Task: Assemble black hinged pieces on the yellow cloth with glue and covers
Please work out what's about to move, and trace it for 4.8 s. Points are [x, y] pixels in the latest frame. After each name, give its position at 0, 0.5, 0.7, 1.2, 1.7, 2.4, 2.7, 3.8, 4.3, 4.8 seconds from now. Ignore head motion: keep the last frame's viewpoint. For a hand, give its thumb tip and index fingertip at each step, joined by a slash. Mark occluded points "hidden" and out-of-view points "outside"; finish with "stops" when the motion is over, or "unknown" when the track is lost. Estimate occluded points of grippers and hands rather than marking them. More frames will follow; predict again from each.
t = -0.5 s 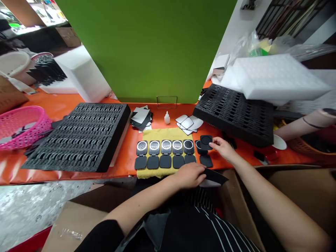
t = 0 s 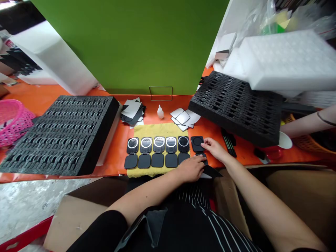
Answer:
black cover sheet with white backing: [211, 172] [211, 173] [211, 173] [211, 173] [211, 172] [211, 172] [210, 174] [183, 174] [173, 165] [180, 166]
left hand: [204, 171]/[208, 167] [204, 171]/[207, 167] [205, 170]/[207, 167] [205, 170]/[206, 167] [205, 170]/[206, 167] [204, 171]/[206, 167] [204, 172]/[206, 169] [183, 176]/[191, 175] unknown
right hand: [202, 144]/[204, 144] [202, 144]/[203, 145] [202, 144]/[204, 145] [202, 144]/[204, 145] [201, 144]/[203, 145] [201, 144]/[202, 145] [198, 137]/[202, 138] [184, 164]/[184, 162] [183, 159]/[179, 155] [185, 156]/[184, 157]

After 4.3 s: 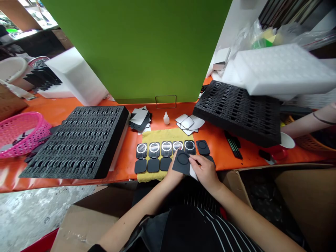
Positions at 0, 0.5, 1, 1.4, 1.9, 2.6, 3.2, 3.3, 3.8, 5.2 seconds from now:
black cover sheet with white backing: [185, 164] [191, 166] [188, 121] [179, 116] stops
black square cover: hidden hidden [235, 141] [200, 141] [190, 147] [190, 147] [190, 147] [190, 148] [190, 147] [187, 146]
right hand: [192, 160]/[188, 156] [194, 156]/[193, 158] [241, 146]/[245, 142] [203, 146]/[207, 140] [196, 147]/[196, 142] [195, 147]/[195, 143] [194, 147]/[194, 142] [194, 147]/[194, 142] [194, 146]/[193, 142] [187, 138]/[186, 137]

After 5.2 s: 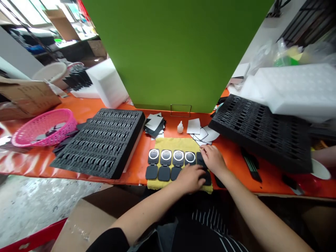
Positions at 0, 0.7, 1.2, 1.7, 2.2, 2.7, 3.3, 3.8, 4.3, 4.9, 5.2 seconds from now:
black cover sheet with white backing: hidden [157, 125] [181, 172] [196, 189] [202, 189] [203, 190] [203, 191] [202, 191] [202, 191] [200, 190] [189, 167]
black square cover: hidden hidden hidden [218, 157] [194, 159] [190, 159] stops
left hand: [204, 179]/[204, 172] [155, 129]/[156, 130] [183, 172]/[182, 163] [190, 190]/[189, 193] [195, 187]/[194, 183] stops
right hand: [202, 150]/[200, 148] [204, 168]/[201, 165] [186, 163]/[181, 166] [227, 157]/[222, 157] [200, 162]/[199, 160] [194, 160]/[195, 159] [193, 159]/[195, 159] [193, 159]/[195, 160] [193, 159]/[195, 160] [195, 148]/[198, 149] [205, 168]/[202, 164]

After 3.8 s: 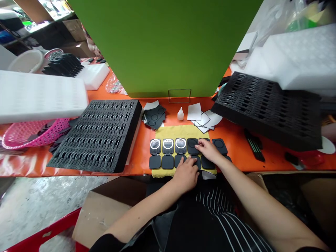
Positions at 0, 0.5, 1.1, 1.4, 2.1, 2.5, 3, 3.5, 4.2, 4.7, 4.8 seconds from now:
black cover sheet with white backing: [207, 175] [206, 175] [205, 174] [193, 154] [185, 164] [185, 163] [207, 119] [202, 122] stops
black square cover: hidden hidden hidden hidden hidden hidden [251, 152] [196, 166] [187, 152] [180, 145] [180, 145]
right hand: [196, 146]/[199, 147] [196, 146]/[198, 146] [197, 135]/[201, 135] [211, 155]/[207, 150] [197, 163]/[192, 155] [199, 163]/[193, 160] [267, 162]/[268, 154] [200, 162]/[194, 159] [191, 153]/[193, 156] [184, 148]/[187, 149] [184, 148]/[187, 150]

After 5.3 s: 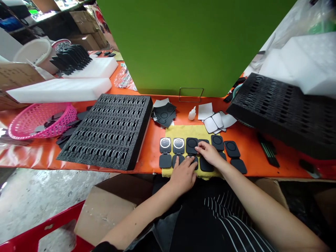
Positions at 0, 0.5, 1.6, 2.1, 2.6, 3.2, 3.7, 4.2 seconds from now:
black cover sheet with white backing: hidden hidden hidden [165, 113] [165, 113] [192, 147] [190, 154] [189, 175]
left hand: [196, 174]/[199, 163] [197, 174]/[199, 164] [196, 175]/[199, 163] [184, 146]/[184, 140] [167, 122]/[165, 121] [193, 160]/[182, 145] [197, 155]/[194, 151] [188, 174]/[189, 167]
right hand: [197, 147]/[200, 150] [197, 147]/[199, 150] [194, 144]/[198, 146] [198, 137]/[199, 138] [210, 151]/[207, 152] [201, 148]/[201, 147] [204, 159]/[198, 152] [225, 153]/[219, 154]

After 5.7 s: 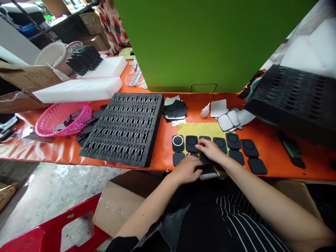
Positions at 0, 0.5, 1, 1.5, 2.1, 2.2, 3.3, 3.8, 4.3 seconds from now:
black cover sheet with white backing: [207, 172] [207, 171] [207, 171] [206, 171] [207, 170] [207, 170] [205, 167] [198, 174] [192, 174]
left hand: [201, 170]/[206, 169] [202, 171]/[205, 169] [201, 171]/[204, 169] [201, 170]/[204, 168] [201, 170]/[202, 168] [201, 170]/[202, 168] [200, 163]/[199, 163] [206, 177]/[202, 160] [198, 174]/[193, 174]
right hand: [197, 146]/[200, 148] [196, 146]/[200, 148] [196, 146]/[200, 148] [196, 146]/[199, 148] [196, 145]/[199, 148] [196, 145]/[198, 148] [208, 131]/[204, 131] [202, 167]/[195, 164] [196, 173]/[190, 168]

